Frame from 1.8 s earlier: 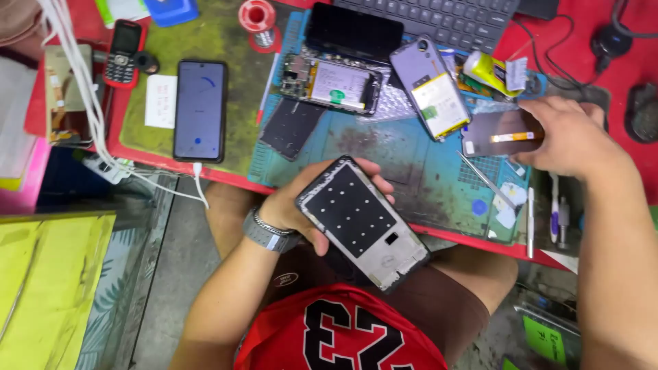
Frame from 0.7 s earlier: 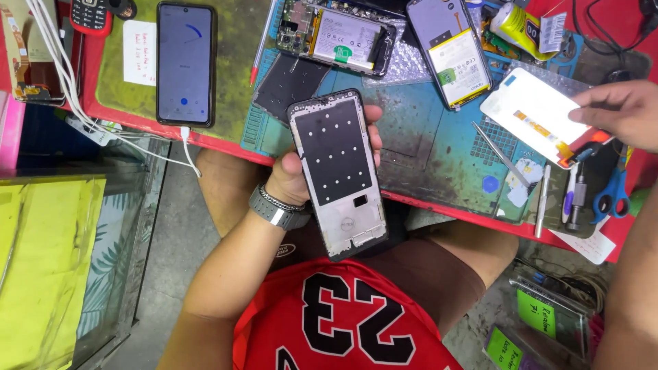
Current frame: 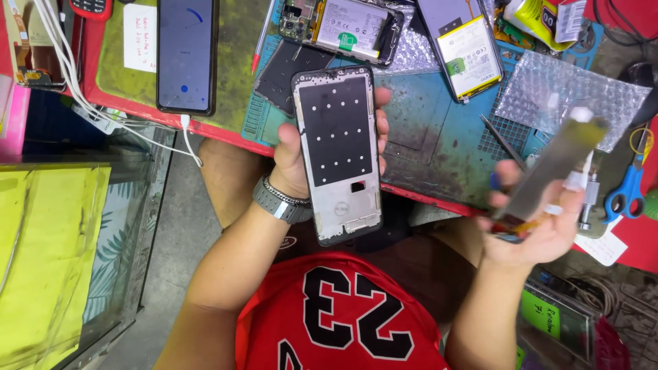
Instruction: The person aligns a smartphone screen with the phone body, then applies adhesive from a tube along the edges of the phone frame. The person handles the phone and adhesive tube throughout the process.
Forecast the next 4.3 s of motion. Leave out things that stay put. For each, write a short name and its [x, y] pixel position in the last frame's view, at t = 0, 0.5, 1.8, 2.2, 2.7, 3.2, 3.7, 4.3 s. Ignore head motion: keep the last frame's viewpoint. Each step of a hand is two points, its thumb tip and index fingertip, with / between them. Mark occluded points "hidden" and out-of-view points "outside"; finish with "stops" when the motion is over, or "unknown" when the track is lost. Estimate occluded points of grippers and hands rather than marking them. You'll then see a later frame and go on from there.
phone body frame with dotted black panel: [337, 155] [355, 150] [389, 154] [391, 159] [399, 152] [397, 139] stops
replacement screen with orange flex cable: [548, 180] [467, 175] [536, 176] [535, 189] [452, 150] [420, 138] [408, 139] [403, 138]
left hand: [284, 135]/[386, 94] [336, 153]/[363, 90] [374, 199]/[376, 92] [373, 208]/[380, 97] [398, 192]/[400, 92] [403, 172]/[400, 86] [406, 170]/[407, 91] [409, 177]/[411, 89]
right hand: [577, 189]/[547, 170] [459, 224]/[466, 162] [493, 228]/[512, 142] [490, 237]/[507, 152] [434, 212]/[449, 138] [415, 206]/[432, 134] [408, 203]/[423, 139] [399, 208]/[417, 145]

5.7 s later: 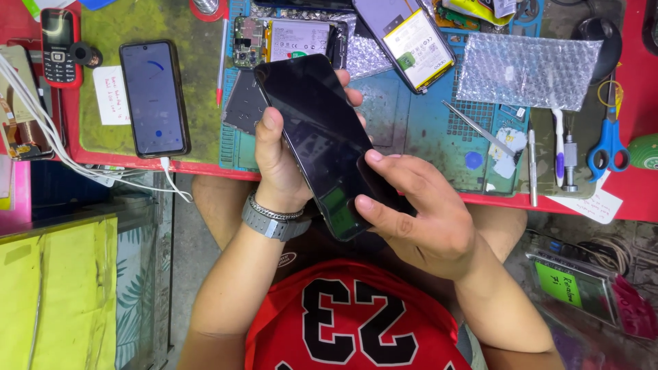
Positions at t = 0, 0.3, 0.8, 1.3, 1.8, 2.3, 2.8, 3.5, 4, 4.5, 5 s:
phone body frame with dotted black panel: [318, 154] [324, 155] [332, 154] [332, 149] [333, 149] [334, 150] [389, 139] [399, 133] [407, 132] [387, 93] [365, 128]
replacement screen with orange flex cable: [323, 146] [328, 152] [335, 152] [336, 142] [338, 142] [338, 145] [390, 166] [406, 155] [415, 148] [383, 179] [460, 177]
left hand: [273, 111]/[342, 77] [280, 107]/[349, 85] [284, 106]/[359, 87] [296, 108]/[347, 85] [300, 108]/[349, 86] [301, 106]/[351, 92] [425, 131]/[362, 109] [427, 128]/[374, 100] [434, 126]/[376, 96] [433, 57]/[364, 37] [352, 162]/[310, 93]
right hand: [373, 215]/[359, 201] [371, 231]/[380, 200] [371, 233]/[386, 201] [369, 215]/[364, 206] [373, 216]/[368, 207] [359, 231]/[371, 202] [406, 170]/[359, 149] [413, 160]/[372, 135] [417, 164]/[384, 133] [403, 176]/[361, 157] [498, 199]/[437, 177]

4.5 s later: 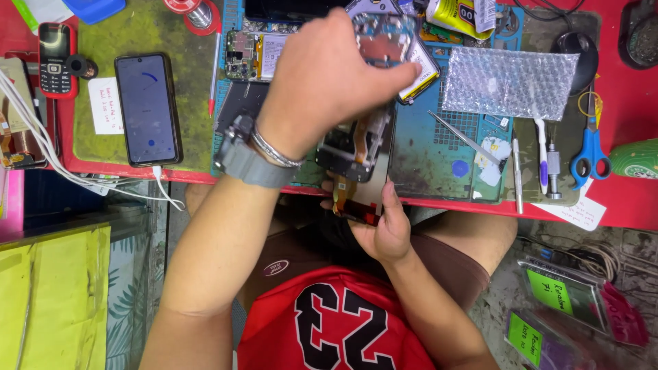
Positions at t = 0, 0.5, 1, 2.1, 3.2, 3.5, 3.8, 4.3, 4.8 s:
phone body frame with dotted black panel: [367, 101] [348, 135] [341, 144] [341, 144] [346, 144] [348, 148] [342, 149] [347, 151] [347, 151]
replacement screen with orange flex cable: [370, 185] [445, 182] [380, 197] [423, 173] [493, 86] [487, 85] stops
white and purple toothbrush: [543, 155] [543, 155] [543, 155] [543, 155] [543, 155] [543, 155] [543, 155] [527, 128] [552, 86]
left hand: [412, 67]/[347, 48] [339, 168]/[297, 101] [330, 145]/[346, 134] [319, 217]/[316, 219] [314, 175]/[315, 127] [315, 177]/[316, 130] [315, 180]/[314, 131] [256, 118]/[247, 87] [284, 112]/[276, 81]
right hand: [388, 182]/[348, 164] [481, 204]/[422, 183] [417, 206]/[373, 198] [459, 183]/[411, 172] [520, 74]/[553, 61] [512, 74]/[540, 62] [516, 90]/[550, 77] [528, 144]/[535, 118] [548, 99]/[558, 86]

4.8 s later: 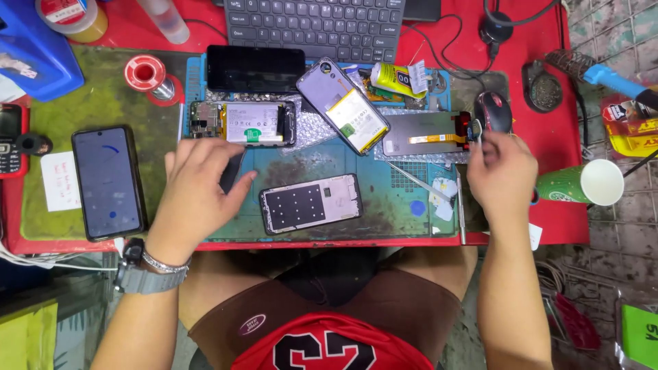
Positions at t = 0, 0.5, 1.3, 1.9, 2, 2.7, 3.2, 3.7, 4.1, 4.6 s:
yellow adhesive tube: [399, 79] [434, 80] [344, 284] [382, 322] [382, 314] [404, 256] [493, 215] [495, 208] [513, 217] [492, 231]
small black tube cap: hidden hidden hidden [345, 330] hidden hidden hidden [337, 155] stops
white and purple toothbrush: [478, 139] [481, 150] [484, 165] stops
left hand: [251, 178]/[242, 151] [262, 281]/[256, 261] [345, 306]/[347, 276] [352, 340]/[330, 336] [353, 327]/[326, 332] [379, 251]/[379, 244] [340, 163]/[338, 148] [439, 226]/[450, 174] [446, 235]/[452, 189] [406, 221]/[409, 196]
right hand: [478, 147]/[484, 136] [472, 76]/[474, 78] [363, 281]/[367, 279] [397, 338]/[363, 324] [386, 335]/[367, 296] [402, 268]/[396, 261] [496, 212]/[483, 212] [498, 203]/[487, 200] [517, 216]/[502, 210] [500, 231]/[484, 224]

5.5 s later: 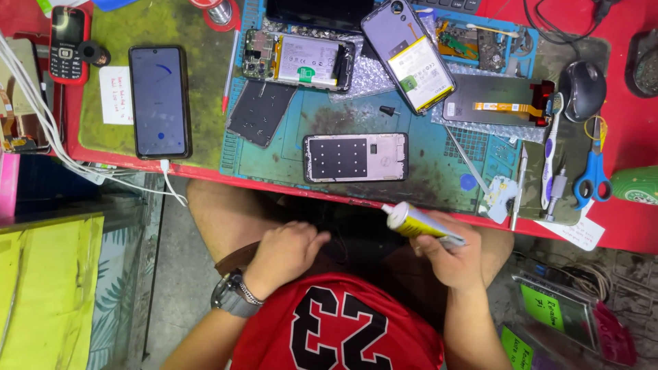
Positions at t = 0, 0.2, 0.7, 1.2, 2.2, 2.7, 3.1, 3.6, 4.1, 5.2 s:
phone body frame with dotted black panel: [356, 157] [356, 157] [373, 155] [404, 162] [407, 169] stops
yellow adhesive tube: [422, 225] [438, 213] [447, 202] [438, 188] [412, 189] [415, 190] [414, 192] [411, 195] [409, 197] [405, 199]
left hand: [326, 237]/[308, 247] [314, 208]/[309, 170] [349, 193]/[347, 117] [357, 130]/[417, 92] [354, 138]/[414, 108] stops
right hand: [419, 239]/[410, 239] [443, 222]/[427, 226] [442, 214]/[433, 204] [436, 201]/[444, 185] [409, 203]/[413, 193] [411, 204]/[417, 194] [411, 205]/[416, 195] [410, 208]/[414, 196] [408, 210]/[414, 197] [402, 212]/[409, 199]

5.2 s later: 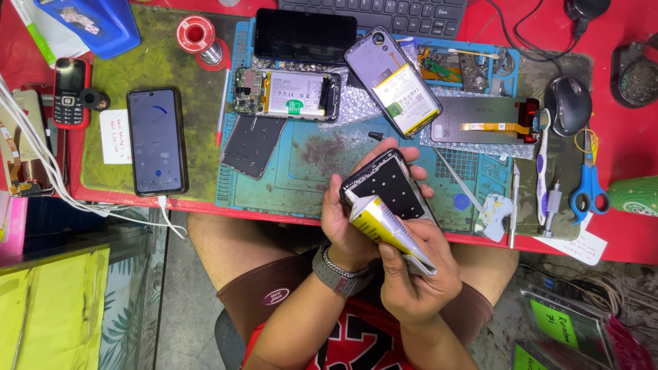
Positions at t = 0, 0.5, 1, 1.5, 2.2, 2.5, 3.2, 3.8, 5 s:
phone body frame with dotted black panel: [392, 199] [392, 199] [390, 201] [375, 226] [377, 232] stops
yellow adhesive tube: [388, 230] [389, 231] [391, 232] [432, 221] [407, 219] [406, 219] [405, 221] [404, 224] [401, 229]
left hand: [336, 176]/[393, 141] [337, 177]/[394, 142] [338, 176]/[398, 144] [341, 161]/[397, 158] [349, 180]/[405, 169] stops
right hand: [385, 244]/[392, 229] [386, 243]/[391, 230] [389, 245]/[393, 235] [431, 235]/[441, 221] [406, 230]/[409, 219] [406, 229]/[409, 219] [404, 231]/[410, 220] [405, 232]/[409, 224] [402, 236]/[405, 229]

